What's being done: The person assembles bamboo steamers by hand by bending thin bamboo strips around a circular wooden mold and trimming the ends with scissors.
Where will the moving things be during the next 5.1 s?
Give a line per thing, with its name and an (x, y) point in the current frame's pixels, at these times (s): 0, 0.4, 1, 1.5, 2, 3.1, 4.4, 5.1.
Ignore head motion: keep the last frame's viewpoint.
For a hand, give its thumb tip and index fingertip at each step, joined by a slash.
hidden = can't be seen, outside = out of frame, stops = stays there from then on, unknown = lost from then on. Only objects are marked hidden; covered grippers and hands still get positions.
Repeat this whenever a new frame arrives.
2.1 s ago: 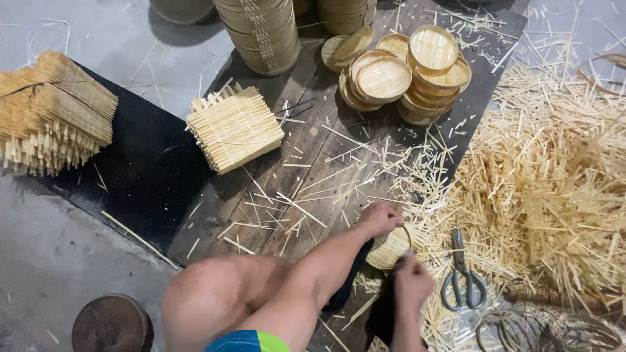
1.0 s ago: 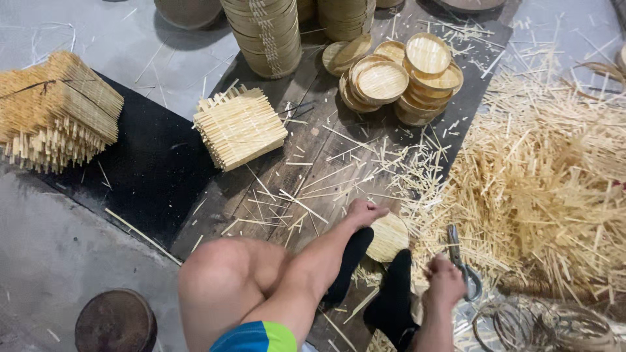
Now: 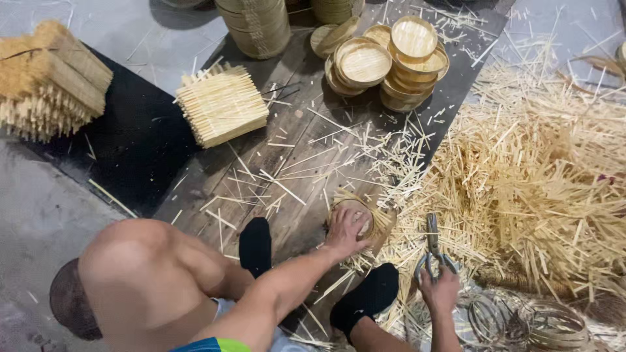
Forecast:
grey-handled scissors: (434, 252) (425, 261) (417, 279) (409, 257) (414, 254) (410, 257) (411, 258) (412, 251)
round wooden mold: (354, 221) (370, 205) (382, 215) (380, 223) (377, 232) (373, 228) (377, 229) (373, 236)
round woven bamboo tray: (358, 217) (374, 202) (384, 213) (381, 220) (377, 229) (371, 227) (374, 226) (371, 231)
left hand: (372, 248)/(369, 216) (378, 224)/(387, 203) (375, 233)/(379, 202) (371, 241)/(382, 212) (362, 243)/(387, 222) (356, 237)/(381, 232) (361, 241)/(386, 221) (350, 243)/(385, 244)
right hand: (422, 269)/(443, 265) (413, 281)/(436, 279) (408, 288)/(422, 287) (408, 272)/(422, 272) (408, 268)/(433, 264) (406, 272)/(421, 272) (404, 273)/(418, 274) (399, 267)/(419, 263)

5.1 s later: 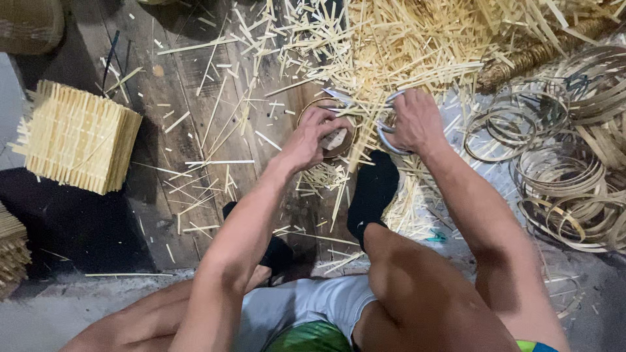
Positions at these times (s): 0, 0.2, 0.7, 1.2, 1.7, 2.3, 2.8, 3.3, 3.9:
grey-handled scissors: (377, 115) (389, 117) (431, 80) (445, 89) stops
round wooden mold: (330, 131) (325, 126) (319, 129) (328, 146) (320, 135) (334, 136) (354, 135) (320, 123) (311, 112)
round woven bamboo tray: (326, 125) (324, 124) (320, 126) (329, 143) (319, 136) (325, 131) (192, 4) hidden hidden
left hand: (316, 154)/(348, 127) (312, 154)/(338, 130) (299, 104)/(300, 102) (314, 114)/(315, 110) (305, 148)/(311, 146) (316, 123)/(316, 110) (155, 44)/(188, 29) (303, 127)/(300, 121) (90, 138)/(84, 139)
right hand: (383, 129)/(402, 106) (395, 120)/(407, 110) (425, 113)/(443, 92) (351, 125)/(351, 126) (344, 141)/(346, 144) (328, 150)/(335, 135) (363, 141)/(356, 129) (347, 124)/(334, 129) (351, 133)/(346, 136)

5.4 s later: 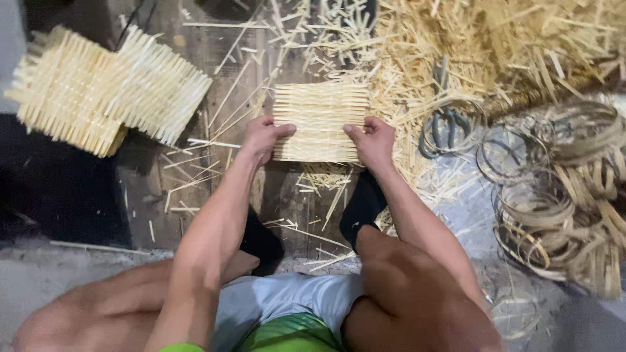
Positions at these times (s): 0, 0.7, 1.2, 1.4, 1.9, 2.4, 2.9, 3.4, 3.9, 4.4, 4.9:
square woven bamboo mat: (320, 122) (335, 116) stops
thin bamboo ring: (456, 127) (481, 124) (518, 168) (577, 176) (432, 278) (352, 265) (332, 189) (326, 206) (322, 171) (323, 125) (322, 108)
left hand: (292, 129)/(288, 121) (271, 105)/(244, 90) (368, 127)/(363, 103) (361, 136)/(360, 118) (377, 164)/(381, 158) (301, 116)/(310, 173) (296, 97)/(302, 114) (331, 123)/(324, 132) (304, 93)/(303, 116) (296, 101)/(294, 94) (296, 99)/(290, 92)
right hand: (347, 127)/(352, 124) (467, 150)/(472, 145) (506, 155)/(504, 149) (574, 146)/(569, 134) (393, 175)/(423, 166) (319, 193)/(331, 190) (400, 122)/(376, 126) (362, 125)/(380, 158) (384, 101)/(384, 135) (362, 104)/(366, 100) (358, 99)/(363, 93)

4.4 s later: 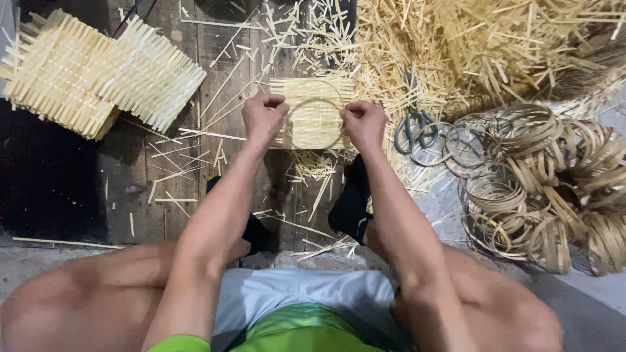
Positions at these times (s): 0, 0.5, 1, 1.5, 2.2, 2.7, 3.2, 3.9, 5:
square woven bamboo mat: (312, 113) (312, 113) (312, 113) (312, 113) (336, 111) (329, 111) (320, 110) (320, 111) (332, 96)
thin bamboo ring: (314, 123) (311, 113) (316, 113) (310, 114) (327, 113) (322, 110) (314, 109) (314, 108) hidden
left hand: (286, 107)/(284, 101) (284, 108)/(278, 102) (288, 110)/(281, 104) (284, 107)/(278, 104) (323, 87)/(323, 83) (319, 79)/(315, 77) (317, 77)/(314, 79) (293, 82)/(286, 85) (324, 119)/(331, 108)
right hand: (344, 112)/(347, 110) (339, 109)/(343, 105) (346, 111)/(347, 109) (342, 109)/(346, 108) (315, 133)/(312, 146) (347, 103)/(348, 108) (335, 89)/(341, 100) (305, 67)/(316, 74) (460, 115)/(459, 116)

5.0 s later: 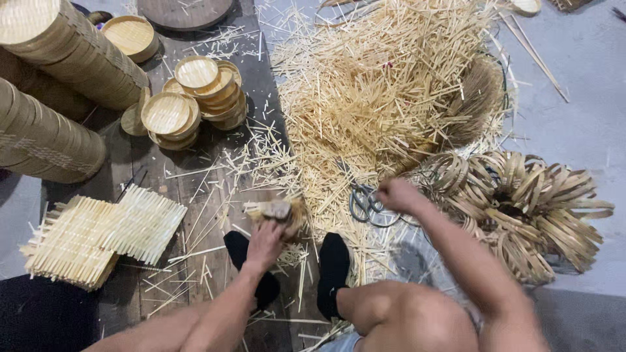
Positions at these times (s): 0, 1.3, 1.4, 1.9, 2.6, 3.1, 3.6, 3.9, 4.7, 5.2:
grey-handled scissors: (360, 196) (367, 202) (371, 210) (368, 234) (334, 221) (331, 213) (328, 217) (331, 215) (334, 219) (335, 223)
round wooden mold: (279, 213) (282, 233) (284, 226) (291, 221) (295, 219) (300, 223) (297, 228) (291, 223) (295, 226) (297, 231)
square woven bamboo mat: (272, 213) (281, 227) (284, 220) (289, 215) (295, 215) (300, 217) (297, 224) (291, 220) (295, 224) (295, 228)
left hand: (282, 235)/(285, 225) (300, 238)/(291, 216) (303, 231)/(294, 211) (308, 238)/(299, 204) (305, 228)/(283, 208) (302, 234)/(296, 207) (301, 242)/(304, 215) (309, 233)/(300, 213) (303, 249)/(307, 226) (301, 243)/(283, 214)
right hand: (377, 195)/(379, 197) (374, 226)/(384, 210) (380, 230)/(386, 213) (363, 242)/(371, 242) (340, 231)/(353, 222) (337, 227)/(350, 214) (334, 231)/(348, 218) (338, 227)/(352, 218) (345, 230)/(350, 221) (349, 236)/(352, 228)

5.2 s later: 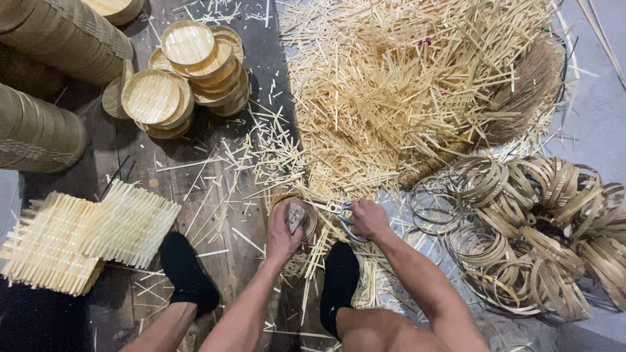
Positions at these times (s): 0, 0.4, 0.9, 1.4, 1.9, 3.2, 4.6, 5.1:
grey-handled scissors: (338, 210) (338, 221) (339, 228) (336, 228) (341, 225) (332, 234) (345, 236) (365, 216)
round wooden mold: (295, 218) (295, 228) (296, 233) (296, 237) (297, 239) (297, 246) (293, 248) (311, 255)
square woven bamboo mat: (293, 214) (294, 226) (295, 232) (296, 235) (296, 239) (295, 244) (294, 246) (311, 233)
left hand: (299, 231)/(280, 198) (295, 243)/(300, 215) (314, 253)/(307, 226) (313, 252)/(306, 226) (304, 257)/(310, 231) (290, 263)/(304, 230) (299, 254)/(267, 224) (302, 231)/(302, 233)
right hand: (352, 222)/(357, 212) (350, 229)/(356, 218) (352, 235)/(359, 225) (348, 237)/(356, 227) (350, 237)/(363, 225) (349, 247)/(358, 236) (352, 247)/(362, 235) (322, 237)/(323, 233)

